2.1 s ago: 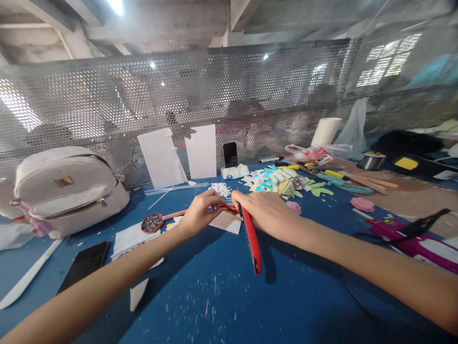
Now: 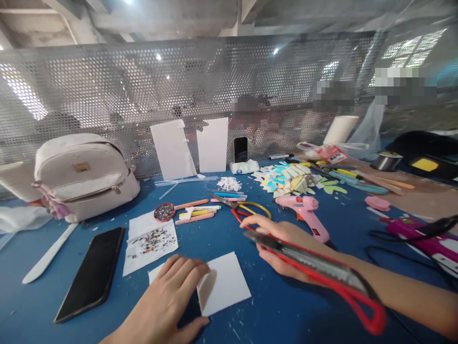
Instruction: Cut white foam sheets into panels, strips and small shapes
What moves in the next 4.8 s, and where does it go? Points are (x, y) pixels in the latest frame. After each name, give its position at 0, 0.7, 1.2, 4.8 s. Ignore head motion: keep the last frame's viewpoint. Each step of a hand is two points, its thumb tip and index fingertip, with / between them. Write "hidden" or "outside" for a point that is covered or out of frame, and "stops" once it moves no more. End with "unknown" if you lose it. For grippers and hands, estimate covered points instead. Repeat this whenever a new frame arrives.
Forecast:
red utility knife: (315, 270) (304, 265) (291, 281) (255, 220)
left hand: (205, 311)/(215, 272) (202, 302)/(216, 263) (228, 330)/(213, 277) unknown
right hand: (261, 253)/(244, 230) (257, 256)/(252, 246) (253, 265)/(250, 258) (245, 242)/(241, 233)

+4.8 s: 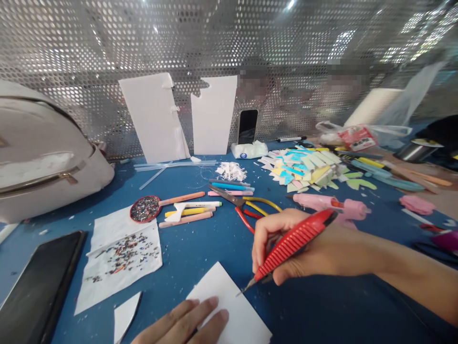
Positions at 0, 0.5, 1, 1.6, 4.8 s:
red utility knife: (290, 248) (293, 253) (284, 298) (274, 316) hidden
white foam sheet: hidden (228, 313) (224, 325) outside outside
right hand: (274, 292)/(262, 267) (275, 296)/(264, 268) outside/(251, 321) outside/(243, 342) unknown

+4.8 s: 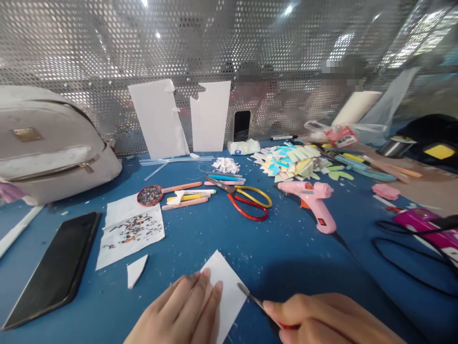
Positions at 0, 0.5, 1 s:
left hand: (205, 311)/(217, 285) outside/(219, 289) (203, 313)/(215, 291)

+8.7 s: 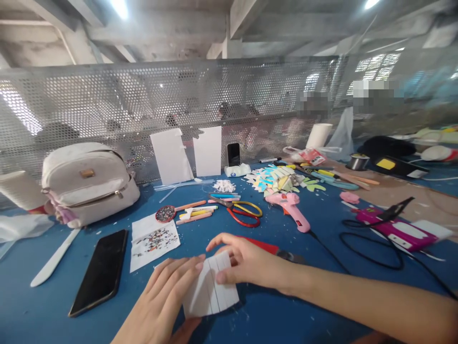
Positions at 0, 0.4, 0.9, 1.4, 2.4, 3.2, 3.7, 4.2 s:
white foam sheet: (213, 286) (224, 271) (233, 258) (242, 254) (222, 243) stops
small white foam panel: hidden (190, 299) (181, 192) stops
narrow white foam strip: hidden hidden hidden hidden (204, 259) (205, 249) (209, 254) (214, 256)
left hand: (184, 297)/(202, 266) (175, 296)/(197, 267) (185, 195)/(185, 177) (185, 187)/(185, 181) (217, 249)/(212, 257) (211, 251)/(204, 254) (216, 256)/(206, 257) (218, 258)/(211, 260)
right hand: (214, 281)/(210, 253) (213, 285)/(215, 274) (220, 255)/(222, 252) (230, 249)/(230, 248) (215, 238)/(212, 224) (207, 245)/(211, 247) (203, 249)/(208, 249) (205, 239)/(206, 243)

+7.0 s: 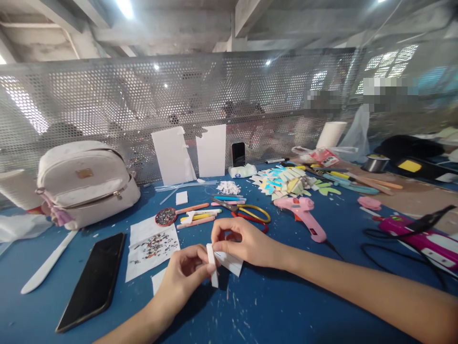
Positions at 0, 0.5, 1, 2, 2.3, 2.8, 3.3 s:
narrow white foam strip: (213, 265) (211, 263) (211, 262) (204, 254) (200, 257) (194, 247) (185, 255)
left hand: (218, 262)/(210, 272) (216, 262)/(212, 268) (215, 260)/(211, 266) (207, 252)/(206, 254) (207, 256)/(204, 261) (196, 242)/(192, 230) (188, 247)/(187, 233)
right hand: (212, 247)/(217, 250) (215, 239)/(219, 243) (210, 239)/(217, 243) (213, 206)/(215, 207) (221, 178)/(223, 174) (212, 190)/(213, 185) (213, 269)/(215, 271)

